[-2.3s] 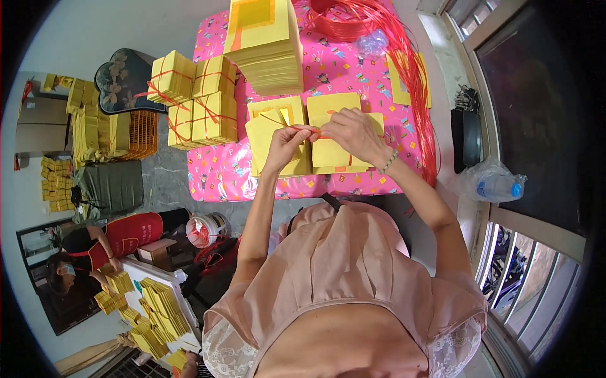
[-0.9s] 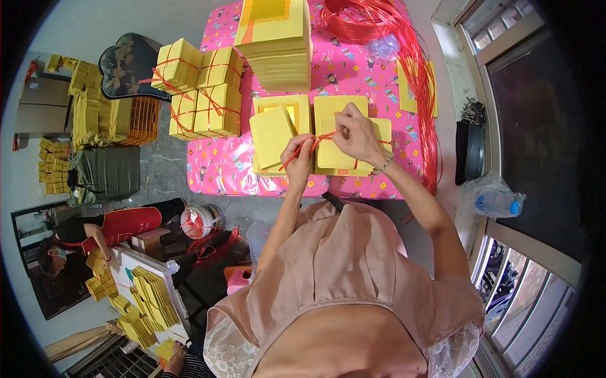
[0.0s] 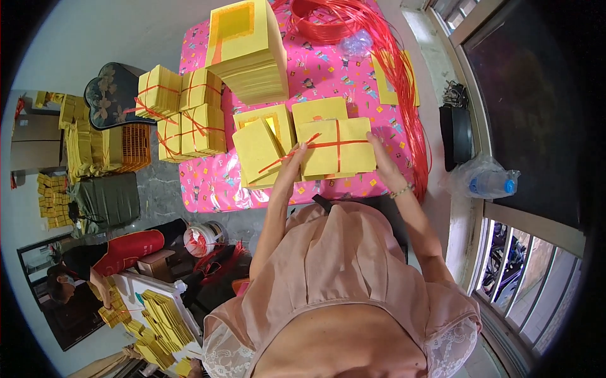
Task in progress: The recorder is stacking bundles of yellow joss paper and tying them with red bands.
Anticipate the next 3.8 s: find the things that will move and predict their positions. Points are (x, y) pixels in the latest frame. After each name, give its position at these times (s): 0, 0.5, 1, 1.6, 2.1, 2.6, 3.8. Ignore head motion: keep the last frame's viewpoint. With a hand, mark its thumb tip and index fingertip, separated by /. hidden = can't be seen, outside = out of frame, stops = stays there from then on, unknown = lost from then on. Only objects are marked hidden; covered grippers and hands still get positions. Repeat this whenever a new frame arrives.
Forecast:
yellow joss paper bundle tied with red band: (336, 147) (325, 144) (324, 146) (326, 147) (324, 146) (326, 145) (270, 149)
left hand: (302, 144)/(306, 146) (320, 178)/(296, 151) (314, 166)/(291, 144) (300, 134)/(284, 128) (303, 134)/(292, 126) (323, 172)/(296, 152) (261, 164)/(286, 149)
right hand: (362, 134)/(353, 131) (349, 166)/(355, 132) (352, 157)/(358, 134) (355, 128)/(363, 111) (357, 125)/(356, 111) (359, 160)/(358, 149) (328, 145)/(338, 106)

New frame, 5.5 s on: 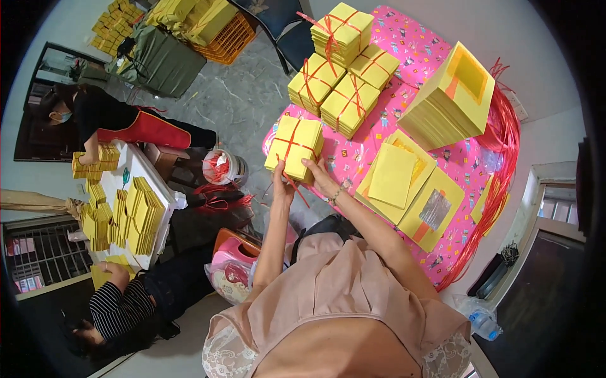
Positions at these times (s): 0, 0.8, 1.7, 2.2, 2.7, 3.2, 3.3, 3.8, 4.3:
yellow joss paper bundle tied with red band: (294, 147) (288, 124) stops
small stack of folded yellow joss paper: (392, 175) (392, 175) (386, 170) (334, 156) (320, 165) (328, 169) stops
yellow joss paper sheets with gold foil: (417, 166) (417, 166) (417, 166) (417, 166) (417, 166) (401, 174) (402, 175) (400, 174) (401, 170)
left hand: (278, 160)/(286, 158) (267, 133)/(274, 131) (371, 168)/(354, 149) (323, 166)/(319, 157) (314, 173)/(313, 172) (324, 173)/(314, 166) (350, 183)/(346, 168) (363, 198)/(365, 181) (371, 192)/(374, 177)
right hand: (304, 158)/(311, 150) (372, 210)/(370, 202) (385, 205)/(388, 192) (387, 214)/(399, 195) (384, 216)/(394, 203) (389, 212)/(391, 208) (390, 209)/(391, 207) (391, 205)/(393, 204) (399, 203)/(399, 203)

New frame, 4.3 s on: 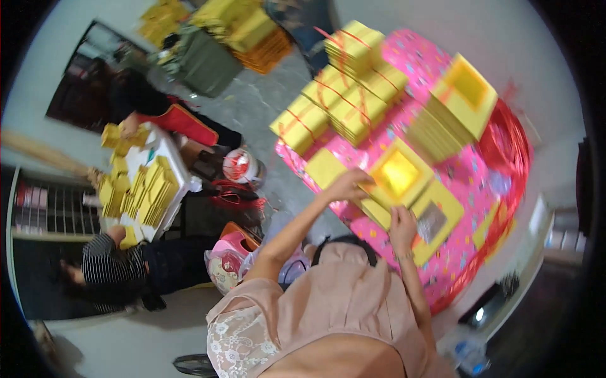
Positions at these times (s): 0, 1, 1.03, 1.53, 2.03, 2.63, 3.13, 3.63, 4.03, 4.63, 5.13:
yellow joss paper sheets with gold foil: (398, 175) (407, 168) stops
left hand: (368, 197)/(373, 182) (386, 188)/(390, 164) (387, 191)/(393, 169) (395, 197)/(406, 178) (394, 198)/(403, 179) (390, 198)/(401, 180) (388, 198)/(397, 179) (388, 199)/(397, 180) (383, 199)/(386, 176) (383, 184)/(382, 169) (396, 176)/(380, 169)
right hand: (394, 210)/(395, 211) (413, 187)/(418, 186) (413, 186)/(418, 185) (419, 174)/(427, 181) (418, 177)/(428, 180) (408, 191)/(420, 190) (407, 190)/(420, 190) (397, 191)/(402, 191) (396, 189)/(403, 192) (400, 192)/(407, 182) (403, 192)/(408, 186)

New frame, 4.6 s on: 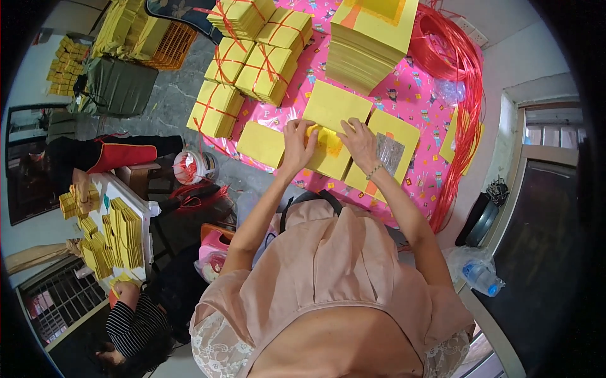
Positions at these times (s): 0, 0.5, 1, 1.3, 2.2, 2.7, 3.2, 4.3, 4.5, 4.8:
yellow joss paper sheets with gold foil: (337, 109) (336, 108) (318, 107) (258, 136) (267, 141) (265, 144) stops
yellow joss paper sheets with gold foil: hidden hidden hidden (328, 128) (328, 128) (328, 128) (330, 127) (330, 121) (334, 117) (333, 110)
left hand: (318, 135)/(311, 121) (329, 121)/(312, 120) (302, 120)/(292, 118) (251, 147)/(245, 143) (258, 152)/(247, 154) (256, 152)/(238, 150) (300, 157)/(299, 140) (306, 139)/(292, 118) (311, 130)/(300, 110) (338, 142)/(340, 117)
right hand: (340, 135)/(344, 123) (343, 135)/(346, 127) (333, 140)/(334, 129) (341, 155)/(340, 147) (334, 177)/(337, 162) (338, 165)/(339, 164) (338, 161)/(339, 162) (344, 147)/(346, 148) (356, 119)/(358, 121) (360, 101)/(363, 103)

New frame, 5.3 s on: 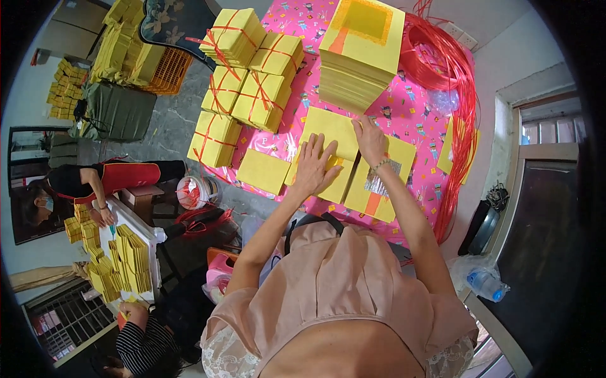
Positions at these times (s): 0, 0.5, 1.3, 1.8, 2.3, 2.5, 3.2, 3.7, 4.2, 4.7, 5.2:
yellow joss paper sheets with gold foil: (330, 133) (331, 135) (333, 133) (332, 134) (333, 132) (332, 131) (261, 155) (265, 165) stops
left hand: (339, 168)/(335, 142) (339, 171)/(334, 145) (333, 175)/(326, 150) (329, 175)/(322, 149) (324, 168)/(319, 147) (326, 156)/(312, 145) (256, 168)/(250, 164) (260, 178)/(254, 174) (262, 179)/(254, 174) (263, 180)/(239, 177) (259, 179)/(246, 171)
right hand: (354, 122)/(361, 123) (356, 123)/(364, 123) (337, 156)/(344, 155) (335, 155)/(343, 154) (338, 157)/(342, 147) (338, 156)/(342, 150) (343, 168)/(342, 160) (344, 179)/(342, 172) (342, 179)/(342, 173) (334, 201)/(336, 185) (336, 189)/(339, 187)

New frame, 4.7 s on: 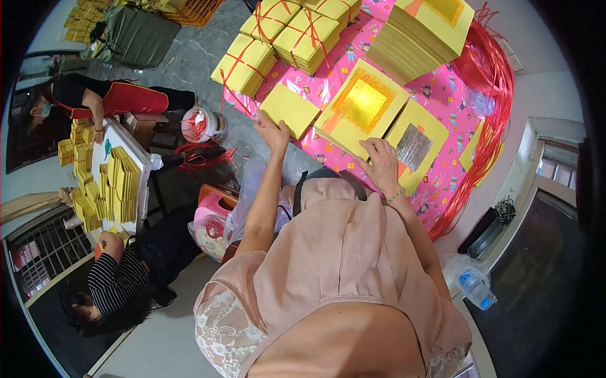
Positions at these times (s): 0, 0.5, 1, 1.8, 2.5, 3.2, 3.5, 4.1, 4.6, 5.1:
yellow joss paper sheets with gold foil: (363, 107) (362, 106) (365, 100) (369, 92) stops
left hand: (282, 122)/(257, 113) (278, 120)/(266, 108) (341, 125)/(343, 106) (368, 127)/(374, 105) (365, 131)/(369, 107) (364, 131)/(369, 108) (365, 131)/(369, 108) (364, 131)/(368, 108) (358, 130)/(359, 106) (353, 123)/(353, 101)
right hand: (357, 158)/(364, 142) (362, 147)/(365, 146) (380, 121)/(381, 123) (397, 87)/(399, 88) (395, 86)/(400, 90) (395, 85)/(400, 89) (398, 97)/(411, 96) (381, 121)/(392, 118) (372, 119)/(379, 120) (367, 118)/(377, 111)

